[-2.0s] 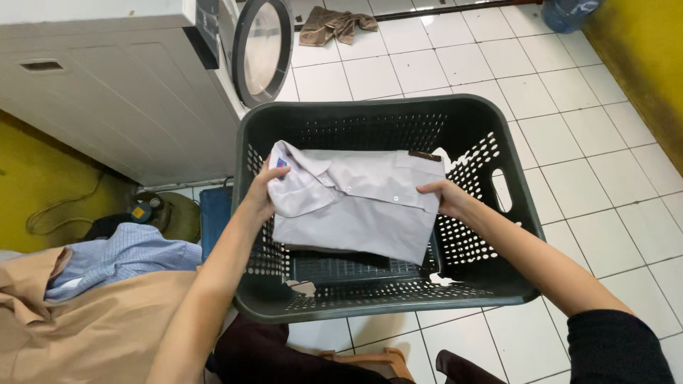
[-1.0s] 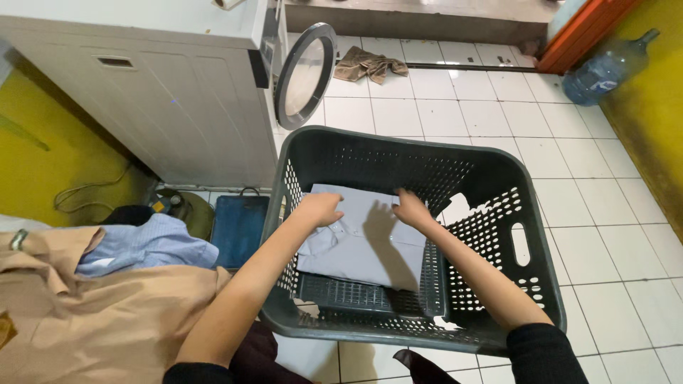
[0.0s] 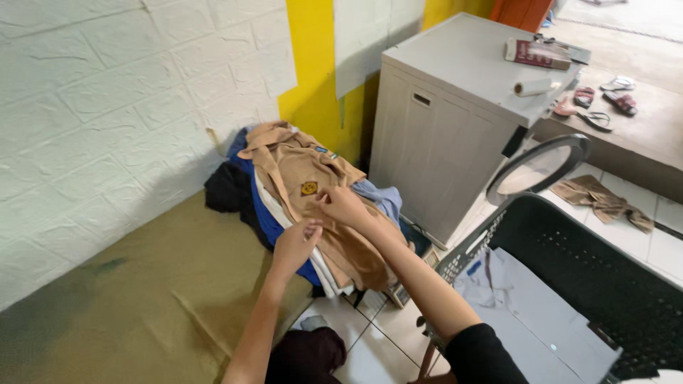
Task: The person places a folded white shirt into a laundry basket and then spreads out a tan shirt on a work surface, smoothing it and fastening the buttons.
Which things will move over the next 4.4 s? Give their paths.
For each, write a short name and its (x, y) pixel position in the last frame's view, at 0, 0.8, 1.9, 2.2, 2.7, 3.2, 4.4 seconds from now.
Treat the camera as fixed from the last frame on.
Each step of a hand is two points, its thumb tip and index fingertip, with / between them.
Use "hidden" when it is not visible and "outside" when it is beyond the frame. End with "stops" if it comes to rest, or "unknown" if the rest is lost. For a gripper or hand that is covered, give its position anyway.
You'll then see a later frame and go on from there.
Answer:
tan button-up shirt: (320, 203) (340, 200) (342, 202) (342, 200) (333, 207) (326, 213) (157, 294)
left hand: (320, 226)/(318, 221) (262, 228)/(263, 222) (291, 207)/(286, 205) (289, 197)/(289, 197) (297, 218)/(297, 218) (270, 200)/(278, 197) (78, 354)/(87, 347)
right hand: (320, 201)/(320, 196) (283, 184)/(288, 185) (302, 198)/(296, 197) (311, 194)/(308, 192) (306, 228)/(312, 202) (309, 257)/(295, 243) (168, 300)/(153, 290)

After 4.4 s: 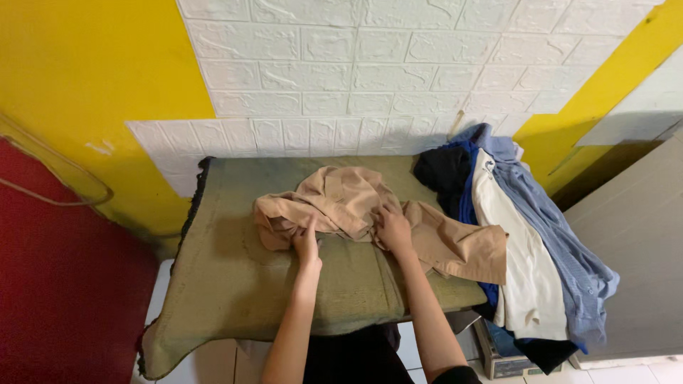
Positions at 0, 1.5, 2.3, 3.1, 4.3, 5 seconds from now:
tan button-up shirt: (368, 217) (375, 235) (383, 236) (363, 288) (352, 261) (348, 254)
left hand: (314, 219)/(312, 218) (339, 229)/(296, 203) (348, 229)/(337, 212) (311, 221)/(305, 225) (300, 185)/(288, 197) (294, 179)/(289, 168)
right hand: (380, 227)/(376, 212) (360, 214)/(353, 193) (392, 233)/(396, 228) (455, 230)/(451, 224) (408, 200)/(413, 200) (389, 185)/(400, 175)

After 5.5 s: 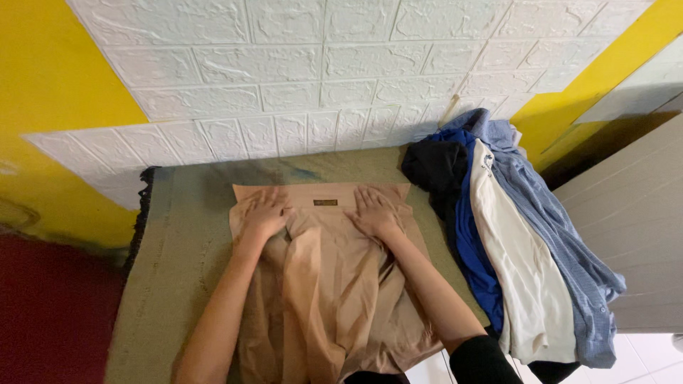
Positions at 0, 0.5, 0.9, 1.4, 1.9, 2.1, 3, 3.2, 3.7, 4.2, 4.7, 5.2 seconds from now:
tan button-up shirt: (333, 283) (336, 285) (331, 283) (332, 287) (334, 286) (334, 286) (325, 255) (324, 255) (328, 263) (325, 248) (322, 213) (321, 221)
left hand: (298, 212)/(290, 195) (306, 205)/(302, 191) (255, 202)/(245, 194) (253, 197)/(233, 192) (248, 198)/(244, 193) (240, 191)/(235, 190) (242, 165)/(234, 173) (246, 163)/(230, 160) (308, 187)/(306, 169) (270, 176)/(254, 165) (288, 177)/(280, 164) (307, 174)/(296, 161)
right hand: (340, 210)/(353, 188) (341, 209)/(348, 189) (380, 193)/(396, 180) (400, 196)/(405, 177) (413, 199)/(414, 191) (425, 189)/(426, 188) (384, 156)/(390, 155) (383, 158)/(390, 152) (309, 182)/(313, 166) (350, 168)/(367, 155) (332, 174)/(344, 157) (308, 174)/(310, 156)

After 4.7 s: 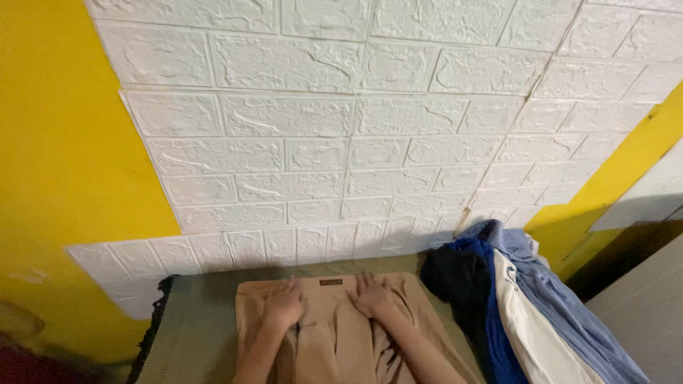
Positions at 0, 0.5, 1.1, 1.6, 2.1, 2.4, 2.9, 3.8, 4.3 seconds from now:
tan button-up shirt: (339, 336) (337, 344) (349, 378) outside outside outside outside outside outside
left hand: (304, 295)/(296, 280) (324, 291)/(312, 276) (247, 341)/(228, 336) (243, 349)/(234, 352) outside/(345, 370) outside outside (349, 335)/(344, 335) (347, 313)/(334, 309)
right hand: (349, 292)/(360, 273) (325, 291)/(326, 271) (423, 299)/(433, 299) (446, 318)/(449, 315) (344, 336)/(351, 336) (325, 327)/(329, 324) (362, 308)/(359, 303) (362, 301)/(366, 297) (358, 302)/(362, 297)

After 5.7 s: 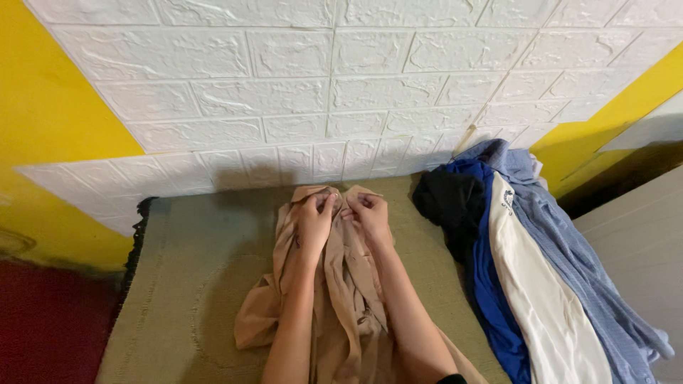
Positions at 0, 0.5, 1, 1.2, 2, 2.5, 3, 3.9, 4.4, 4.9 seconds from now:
left hand: (333, 196)/(328, 198) (342, 183)/(338, 184) (341, 183)/(341, 183) (341, 183)/(341, 182) (338, 182)/(337, 183) (328, 179)/(325, 185) (338, 181)/(333, 184) stops
right hand: (352, 198)/(350, 198) (356, 184)/(356, 178) (356, 184)/(356, 179) (355, 185)/(357, 179) (353, 186)/(355, 180) (381, 176)/(381, 171) (353, 185)/(354, 179) stops

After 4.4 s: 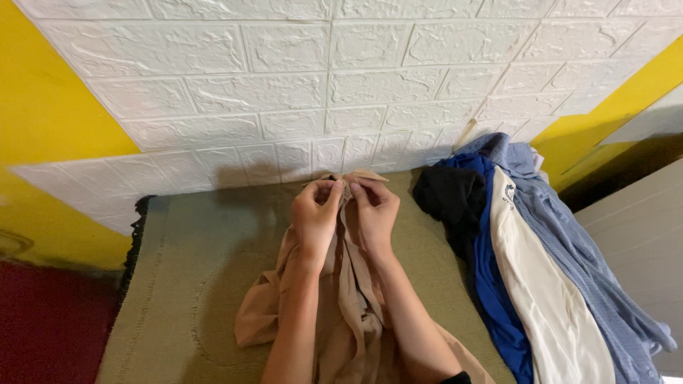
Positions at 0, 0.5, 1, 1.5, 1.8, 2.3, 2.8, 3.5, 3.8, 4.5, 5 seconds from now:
right hand: (354, 186)/(353, 179) (351, 186)/(352, 177) (348, 191)/(348, 183) (341, 195)/(342, 187) (338, 193)/(341, 190) (350, 191)/(345, 189) (346, 198)/(340, 187) (353, 189)/(360, 181) (353, 188)/(354, 185) (348, 197)/(350, 191) (341, 199)/(343, 194)

